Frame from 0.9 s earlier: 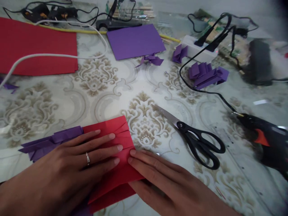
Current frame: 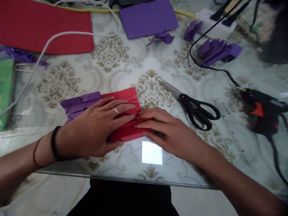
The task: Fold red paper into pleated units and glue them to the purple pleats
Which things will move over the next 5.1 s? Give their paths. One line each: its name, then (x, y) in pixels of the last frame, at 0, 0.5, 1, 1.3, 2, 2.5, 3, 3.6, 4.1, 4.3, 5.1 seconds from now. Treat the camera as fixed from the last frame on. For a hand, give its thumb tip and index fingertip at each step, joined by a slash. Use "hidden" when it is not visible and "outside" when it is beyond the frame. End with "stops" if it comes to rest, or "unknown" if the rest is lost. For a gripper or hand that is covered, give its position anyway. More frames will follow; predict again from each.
left hand: (124, 139)/(136, 119) (122, 135)/(138, 119) (121, 137)/(138, 120) (121, 136)/(138, 120) (121, 117)/(117, 127) (117, 115)/(128, 115) (127, 134)/(134, 123) (110, 152)/(123, 135) (113, 161)/(126, 135) (122, 135)/(127, 135) (114, 134)/(133, 122)
right hand: (144, 130)/(134, 128) (143, 130)/(133, 128) (143, 131)/(135, 127) (142, 131)/(134, 128) (149, 132)/(139, 130) (145, 130)/(139, 130) (146, 140)/(138, 133) (146, 140)/(133, 130) (138, 147)/(130, 131) (138, 148)/(131, 133) (144, 147)/(131, 131)

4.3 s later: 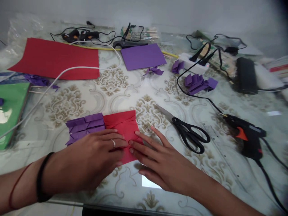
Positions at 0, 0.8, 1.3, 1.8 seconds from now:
left hand: (123, 159)/(127, 158) (114, 155)/(133, 144) (116, 155)/(132, 141) (129, 152)/(136, 120)
right hand: (137, 171)/(130, 154) (143, 170)/(130, 152) (141, 177)/(129, 151) (138, 183)/(127, 155)

